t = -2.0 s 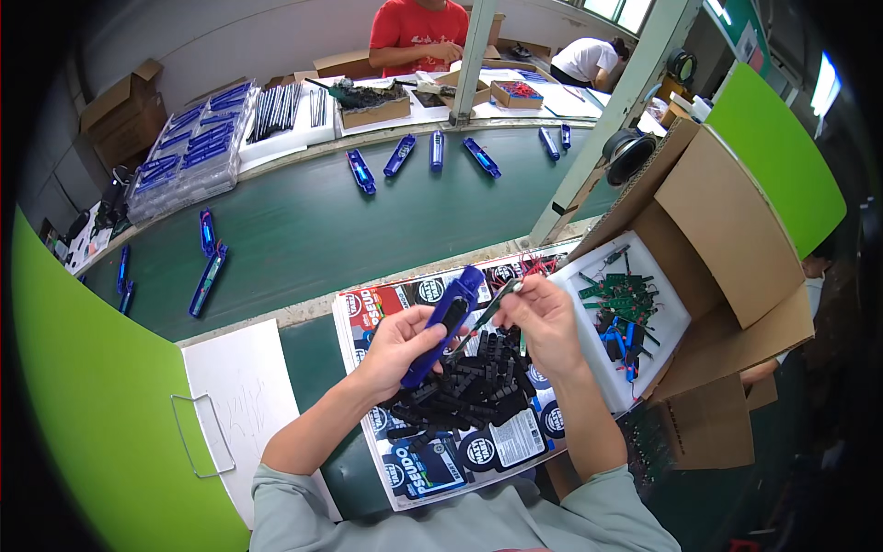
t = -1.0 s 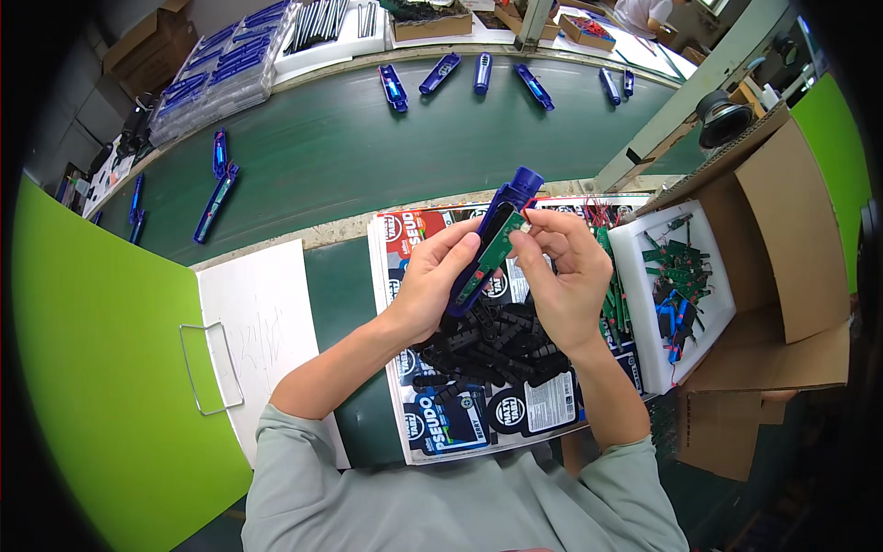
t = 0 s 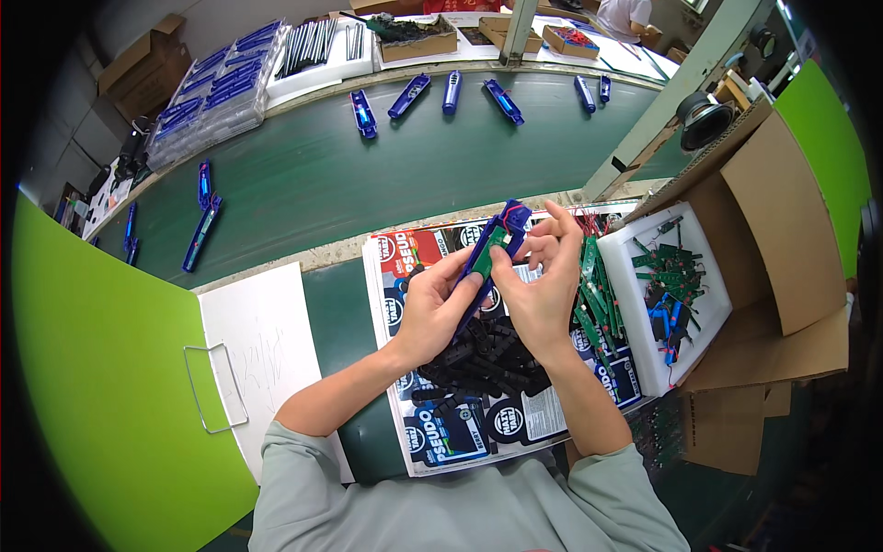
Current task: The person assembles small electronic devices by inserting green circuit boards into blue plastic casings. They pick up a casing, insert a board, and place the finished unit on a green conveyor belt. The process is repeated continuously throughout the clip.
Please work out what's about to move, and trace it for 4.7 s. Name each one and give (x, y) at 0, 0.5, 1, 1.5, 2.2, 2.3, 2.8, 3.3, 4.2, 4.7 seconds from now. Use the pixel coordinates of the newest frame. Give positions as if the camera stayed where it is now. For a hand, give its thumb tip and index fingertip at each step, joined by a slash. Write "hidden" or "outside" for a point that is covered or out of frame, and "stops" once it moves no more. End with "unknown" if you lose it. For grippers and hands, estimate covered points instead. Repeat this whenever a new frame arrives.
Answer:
blue plastic casing: (487, 262) (460, 227) (306, 168) (275, 192) stops
blue plastic casing: (408, 95) (408, 95) (408, 95) (400, 83) (475, 221) (474, 226) (462, 246) (454, 239) (465, 257) (510, 251)
green circuit board: (486, 258) (458, 229) (306, 169) (275, 193) stops
black button strip: hidden hidden hidden hidden hidden hidden (513, 277) (519, 269) (473, 261) (462, 254)
left hand: (480, 276)/(490, 248) (452, 248)/(457, 221) (293, 190)/(284, 172) (388, 122)/(379, 119) (434, 239)/(434, 221) (441, 244)/(448, 232) (457, 258)/(465, 250) (451, 251)/(460, 239) (471, 272)/(473, 256) (450, 272)/(452, 256)
right hand: (500, 248)/(530, 214) (487, 254)/(501, 223) (547, 289)/(551, 273) (555, 309)/(558, 293) (536, 305)/(528, 292) (534, 312)/(524, 299) (538, 293)/(539, 282) (525, 279)/(524, 263) (489, 254)/(492, 237) (585, 238)/(596, 214)

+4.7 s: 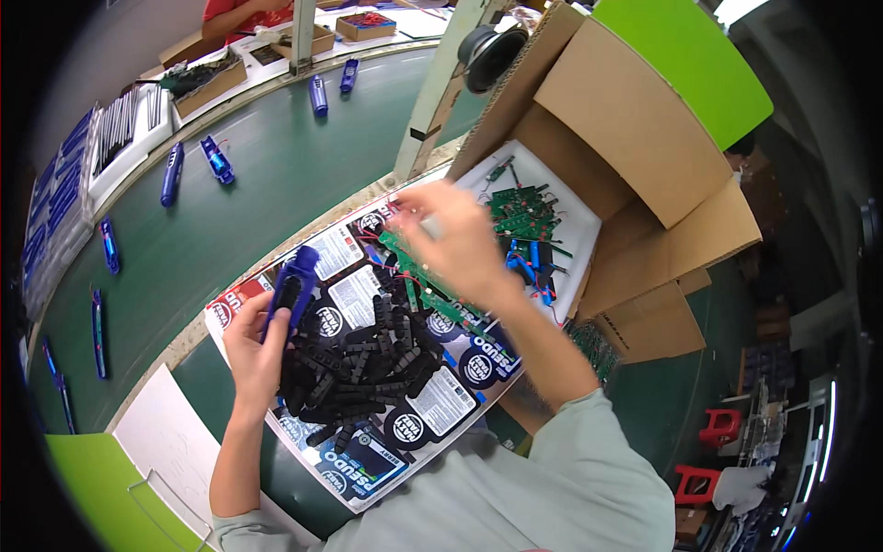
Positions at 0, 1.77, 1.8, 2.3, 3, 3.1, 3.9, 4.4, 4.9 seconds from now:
blue plastic casing: (288, 294) (289, 288) (290, 287) (292, 290) (300, 295) (301, 292) (232, 229) (159, 293) (159, 293)
blue plastic casing: (171, 174) (171, 174) (171, 174) (171, 174) (171, 174) (171, 174) (171, 174) (120, 218) (105, 260)
green circuit board: hidden (292, 296) (291, 297) (287, 305) (298, 301) (298, 283) (231, 229) (159, 294) (159, 294)
black button strip: (290, 291) (285, 268) (285, 267) (282, 267) hidden hidden hidden hidden hidden
left hand: (285, 314)/(282, 296) (268, 288)/(284, 267) (268, 289)/(284, 267) (269, 291)/(285, 268) (277, 299)/(291, 274) (287, 303)/(293, 275) (218, 243)/(212, 224) (125, 242)/(110, 232) (114, 284)/(112, 271)
right hand: (398, 228)/(403, 198) (301, 266)/(295, 235) (298, 267)/(293, 236) (290, 280)/(282, 255) (297, 279)/(292, 247) (297, 276)/(298, 237) (368, 272)/(367, 243) (419, 287)/(416, 272) (320, 300)/(320, 290)

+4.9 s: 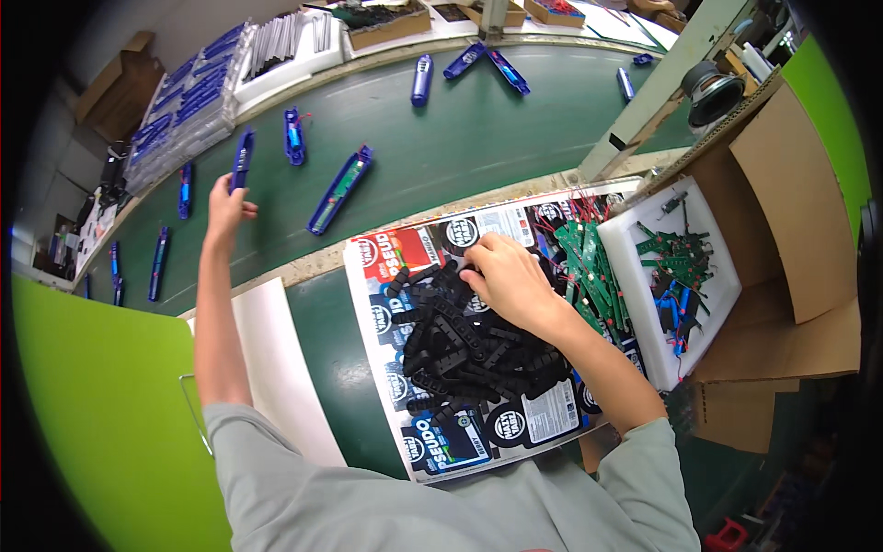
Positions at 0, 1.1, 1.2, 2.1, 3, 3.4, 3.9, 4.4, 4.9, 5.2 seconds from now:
blue plastic casing: (240, 166) (564, 312) (624, 330) (669, 339) (453, 310) (425, 303) (433, 294) (441, 297) (456, 309) (478, 307)
green circuit board: hidden hidden hidden hidden (592, 311) (542, 316) (450, 304) (447, 307) (454, 303) (477, 304)
black button strip: (465, 270) (502, 256) (499, 256) (477, 256) (512, 261) (497, 243) (494, 239) (498, 239) hidden hidden
left hand: (242, 190)/(242, 177) (470, 268)/(470, 264) (464, 270)/(464, 262) (469, 269)/(474, 263) (497, 281)/(507, 269) (474, 253)/(496, 238) (472, 254)/(493, 230) (477, 257)/(498, 233) (485, 268)/(499, 240) (494, 286)/(502, 250)
right hand: (471, 272)/(474, 262) (519, 234)/(542, 213) (517, 251)/(536, 220) (674, 213)/(667, 209) (608, 290)/(628, 262) (577, 288)/(582, 264) (517, 259)/(522, 224) (513, 262)/(512, 229) (505, 257)/(518, 223) (512, 260)/(549, 207)

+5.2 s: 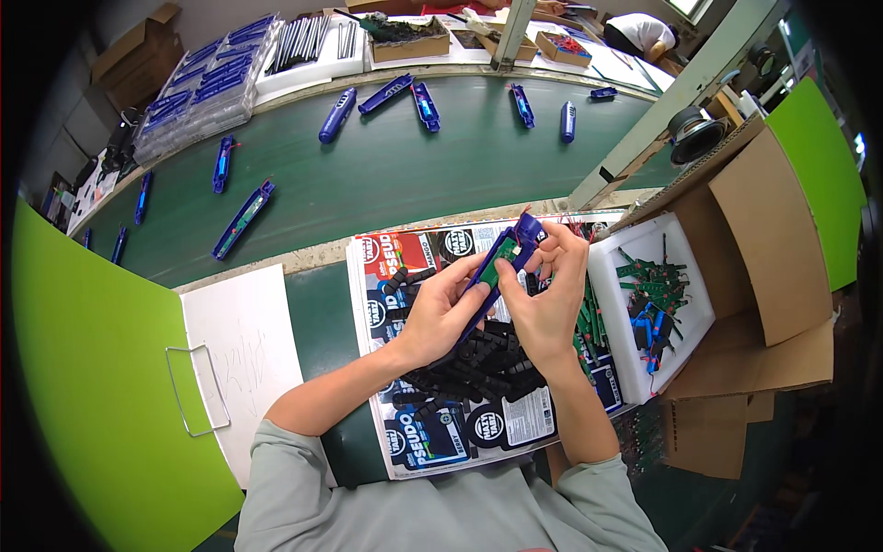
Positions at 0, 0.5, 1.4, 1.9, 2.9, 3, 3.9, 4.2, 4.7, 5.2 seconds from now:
blue plastic casing: (497, 273) (394, 165) (349, 172) stops
blue plastic casing: (385, 94) (385, 94) (368, 97) (317, 299) (308, 331) stops
blue plastic casing: (337, 115) (337, 115) (337, 115) (337, 115) (298, 117) (298, 118) (526, 254) (549, 263) (547, 273) (511, 275)
green circuit board: (497, 269) (395, 164) (350, 172) stops
black button strip: hidden hidden hidden hidden (424, 283) (441, 281) (554, 265) (544, 271) (537, 271) (494, 268)
left hand: (488, 290)/(497, 259) (378, 181)/(386, 169) (343, 127)/(335, 119) (287, 356)/(277, 344) (304, 149)/(292, 132) (291, 143)/(285, 129) (498, 271)/(507, 255) (523, 285)/(525, 275) (504, 283)/(498, 277) (484, 283)/(483, 282)
right hand: (506, 267)/(544, 222) (530, 293)/(545, 263) (558, 302)/(566, 280) (541, 317)/(548, 290) (436, 291)/(437, 281) (451, 294)/(456, 281) (569, 263)/(575, 248) (554, 265)/(568, 256) (543, 274)/(555, 268) (682, 250)/(680, 247)

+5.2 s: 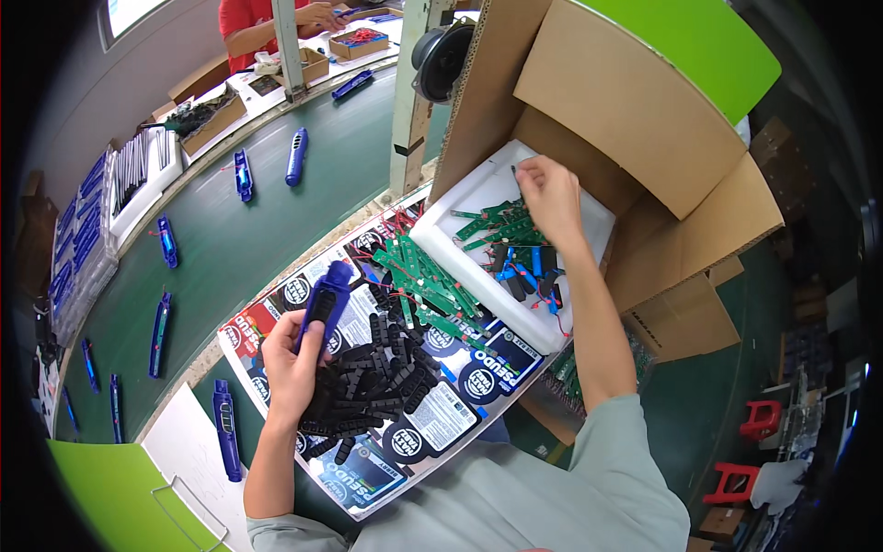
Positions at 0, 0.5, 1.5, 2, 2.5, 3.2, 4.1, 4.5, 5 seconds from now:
blue plastic casing: (323, 309) (307, 308) (244, 318) (315, 325) (304, 333) (270, 320) (281, 318) (237, 298) (157, 308)
green circuit board: hidden hidden (364, 371) (367, 362) (336, 299) (294, 331) (281, 315) (230, 304) (158, 308)
black button strip: (323, 304) (312, 302) (274, 287) (343, 310) (334, 302) (307, 286) hidden hidden hidden
left hand: (318, 322)/(321, 321) (306, 321)/(310, 317) (269, 311)/(281, 310) (327, 331)/(333, 320) (328, 324)/(343, 307) (289, 313)/(309, 287) (316, 328)/(322, 297) (278, 308)/(280, 284) (159, 323)/(153, 316)
right hand: (523, 174)/(522, 171) (524, 206)/(520, 204) (406, 354)/(392, 342) (420, 341)/(411, 335) (363, 280)/(376, 259) (320, 298)/(312, 267) (324, 300)/(329, 253) (330, 294)/(333, 255) (380, 320)/(372, 312)

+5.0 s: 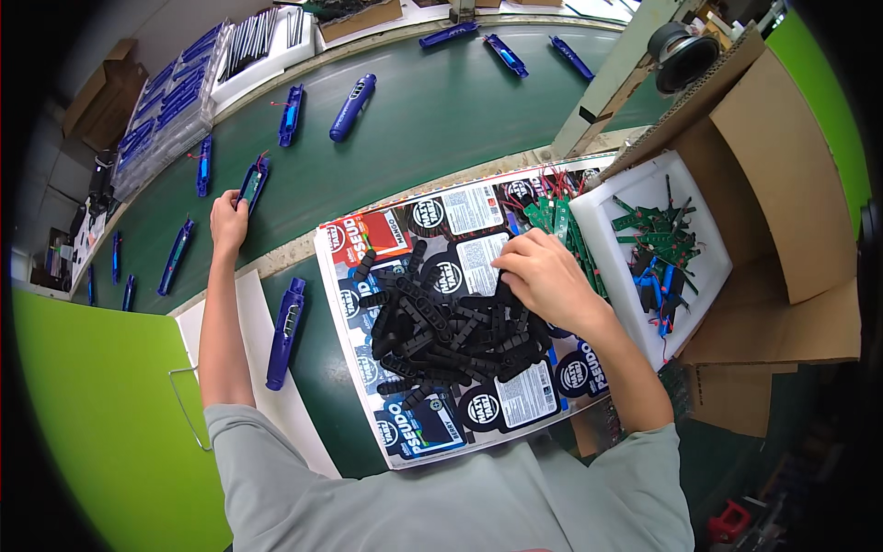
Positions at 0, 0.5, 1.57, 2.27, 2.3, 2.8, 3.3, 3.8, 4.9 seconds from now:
blue plastic casing: (252, 184) (215, 210) stops
blue plastic casing: (352, 106) (334, 87) (486, 205) (506, 234) (507, 233) (509, 228) (449, 232) (431, 240) (442, 250)
green circuit board: (254, 184) (216, 210) stops
green circuit board: hidden hidden hidden hidden hidden hidden (642, 226) (467, 253) (442, 258)
black button strip: hidden (504, 290) (483, 203) (428, 220) (427, 220) (420, 216) (444, 223) (452, 215) hidden
left hand: (242, 199)/(237, 191) (347, 121)/(334, 102) (471, 229)/(470, 217) (422, 235)/(425, 236) (420, 234)/(423, 237) (413, 230)/(417, 234) (435, 242)/(437, 241) (419, 228)/(448, 214) (425, 235)/(455, 222)
right hand: (508, 277)/(503, 265) (516, 293)/(516, 283) (492, 202)/(513, 187) (662, 210)/(658, 204) (666, 210)/(662, 203) (679, 227)/(671, 217) (659, 210)/(663, 193) (497, 231)/(502, 202) (462, 238)/(460, 211)

